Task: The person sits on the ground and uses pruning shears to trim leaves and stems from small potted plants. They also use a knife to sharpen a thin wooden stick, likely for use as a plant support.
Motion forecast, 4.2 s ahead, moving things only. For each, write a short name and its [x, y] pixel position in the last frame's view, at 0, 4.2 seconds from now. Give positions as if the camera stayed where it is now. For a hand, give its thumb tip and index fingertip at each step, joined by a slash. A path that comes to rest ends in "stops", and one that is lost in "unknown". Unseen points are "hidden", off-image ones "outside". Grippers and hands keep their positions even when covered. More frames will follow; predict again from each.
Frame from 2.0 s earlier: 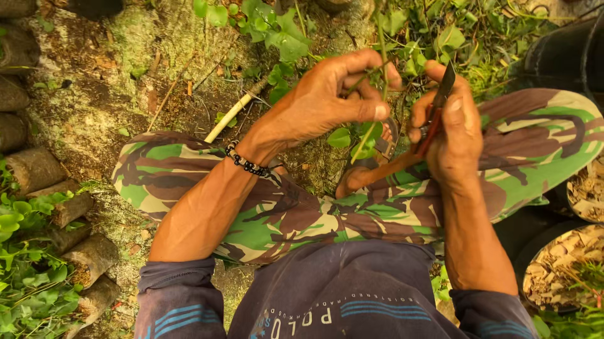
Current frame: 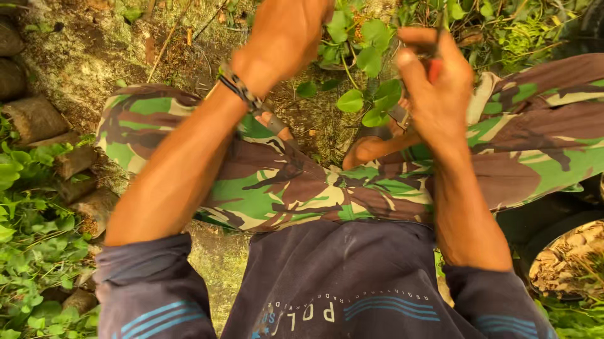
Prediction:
red-handled pruning shears: [436, 62] [408, 56]
right hand: [405, 56]/[409, 39] [382, 56]/[397, 31]

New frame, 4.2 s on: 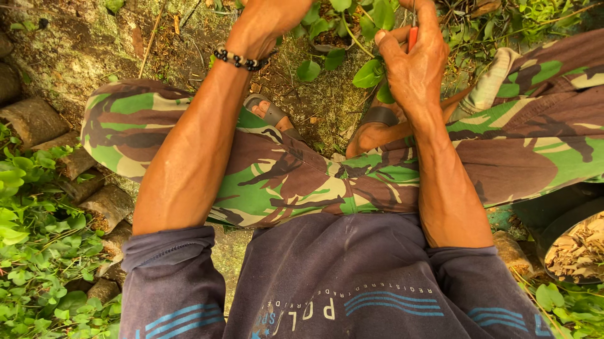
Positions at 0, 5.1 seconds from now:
leafy vine cutting with broad leaves: [372, 64] [388, 63]
right hand: [383, 36]/[400, 5] [379, 36]/[399, 34]

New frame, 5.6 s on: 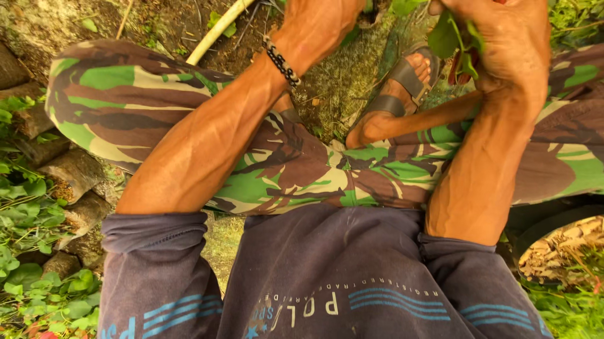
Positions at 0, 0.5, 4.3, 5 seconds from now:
red-handled pruning shears: [464, 58] [474, 44] [438, 2] [391, 9]
leafy vine cutting with broad leaves: [455, 38] [488, 16] hidden hidden
right hand: [453, 8]/[459, 8] outside outside/[426, 3] outside

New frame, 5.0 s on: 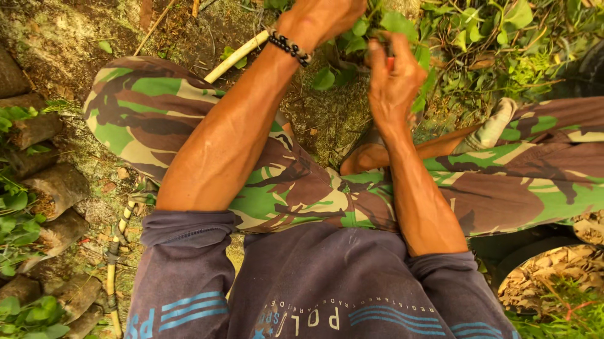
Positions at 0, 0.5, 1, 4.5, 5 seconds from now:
red-handled pruning shears: [390, 58] [509, 52] [527, 82] hidden [387, 51]
right hand: [377, 41]/[382, 34] outside/[508, 7] outside/[572, 10] unknown

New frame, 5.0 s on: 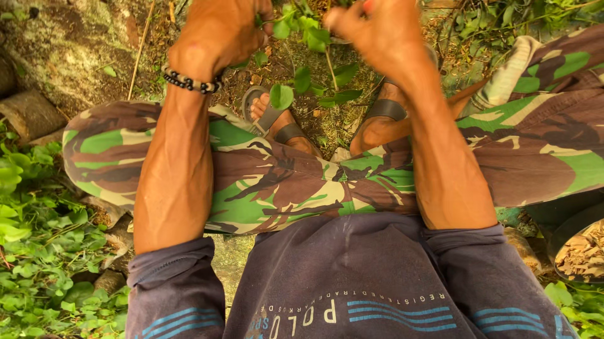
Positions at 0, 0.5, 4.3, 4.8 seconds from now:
red-handled pruning shears: [366, 8] [396, 61] hidden hidden
leafy vine sprig: [335, 80] [354, 89] hidden hidden
right hand: [345, 18]/[357, 11] [352, 22]/[368, 12] outside outside

